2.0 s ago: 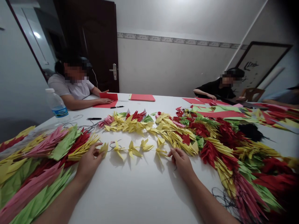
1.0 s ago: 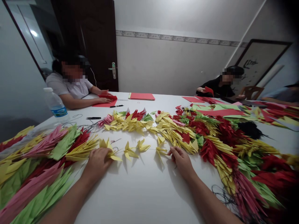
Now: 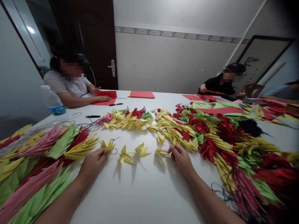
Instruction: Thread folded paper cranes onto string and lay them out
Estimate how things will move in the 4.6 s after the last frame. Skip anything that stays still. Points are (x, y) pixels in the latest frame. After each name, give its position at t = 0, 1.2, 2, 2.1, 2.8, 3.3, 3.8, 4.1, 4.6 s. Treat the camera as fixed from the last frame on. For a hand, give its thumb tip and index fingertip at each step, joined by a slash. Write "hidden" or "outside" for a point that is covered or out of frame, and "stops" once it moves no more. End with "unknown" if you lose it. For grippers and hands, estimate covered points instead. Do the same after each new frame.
string of yellow paper cranes: (130, 155) (129, 153) (131, 151) (131, 151) (130, 151) (130, 152) (129, 150) (130, 148) (133, 147)
left hand: (110, 151)/(109, 154) (119, 160)/(123, 151) (125, 155)/(128, 152) (125, 155)/(127, 155) (123, 153)/(117, 160) (123, 152)/(116, 159) (121, 150)/(118, 150) (121, 151)/(120, 141) (139, 157)/(136, 145)

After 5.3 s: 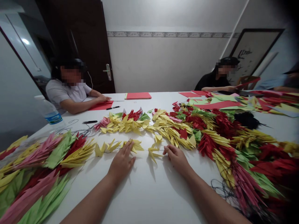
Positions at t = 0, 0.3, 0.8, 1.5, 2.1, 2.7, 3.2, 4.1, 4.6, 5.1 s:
string of yellow paper cranes: (131, 148) (130, 150) (131, 151) (130, 152) (129, 152) (130, 153) (130, 153) (129, 155) (124, 154) (127, 158)
left hand: (133, 156)/(134, 142) (131, 155)/(132, 146) (134, 155)/(133, 153) (131, 158)/(134, 159) (139, 166)/(141, 155) (154, 160)/(155, 157) (153, 159)/(155, 155) (105, 156)/(103, 145) (85, 152)/(91, 149) (90, 152)/(93, 150)
right hand: (164, 146)/(165, 154) (164, 146)/(165, 154) (164, 146)/(165, 154) (164, 146)/(165, 154) (164, 146)/(165, 154) (164, 146)/(164, 153) (163, 147)/(163, 155) (163, 146)/(164, 154) (168, 143)/(169, 151) (149, 88)/(154, 99)

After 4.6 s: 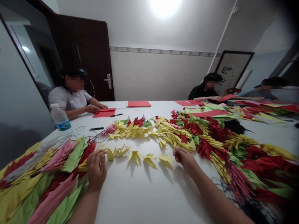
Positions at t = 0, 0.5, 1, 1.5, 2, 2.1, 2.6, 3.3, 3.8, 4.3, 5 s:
string of yellow paper cranes: (135, 157) (147, 157) (143, 125) (127, 131) (150, 156) (154, 168) (153, 176) (153, 176) (149, 177) stops
left hand: (103, 155)/(107, 152) (107, 155)/(108, 154) (120, 162)/(118, 153) (135, 181)/(129, 151) (127, 168)/(127, 167) (127, 168)/(126, 168) (124, 165)/(126, 159) (123, 176)/(130, 169) (126, 170)/(128, 169) (123, 183)/(129, 169) (130, 181)/(130, 185)
right hand: (174, 146)/(175, 153) (165, 102)/(167, 109) (156, 47)/(160, 60) (137, 36)/(143, 52) (176, 96)/(179, 105) (182, 112)/(185, 120) (187, 145)/(188, 152) (179, 145)/(178, 147) (181, 144)/(181, 147) (180, 145)/(180, 147) (178, 144)/(179, 147)

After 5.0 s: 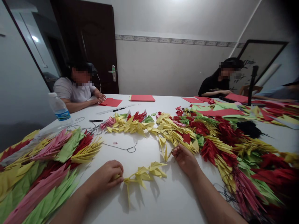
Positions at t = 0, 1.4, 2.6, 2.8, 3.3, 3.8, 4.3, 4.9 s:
string of yellow paper cranes: (143, 174) (141, 173) (138, 170) (138, 170) (137, 168) (137, 166) (136, 158) (137, 158)
left hand: (122, 178)/(121, 181) (120, 164)/(122, 157) (121, 171)/(116, 167) (118, 165)/(117, 153) (114, 155)/(106, 143) (109, 156)/(106, 143) (108, 154)/(106, 142) (108, 157)/(110, 148)

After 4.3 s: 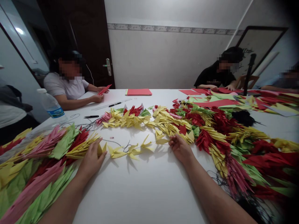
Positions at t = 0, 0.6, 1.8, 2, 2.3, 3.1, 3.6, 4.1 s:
left hand: (105, 149)/(101, 138) (105, 151)/(106, 143) (117, 157)/(121, 149) (112, 156)/(116, 145) (107, 153)/(109, 141) (106, 150)/(104, 138) (129, 149)/(130, 142) (118, 147)/(115, 137)
right hand: (175, 133)/(175, 136) (176, 132)/(176, 136) (174, 133)/(174, 137) (173, 133)/(174, 136) (170, 134)/(171, 138) stops

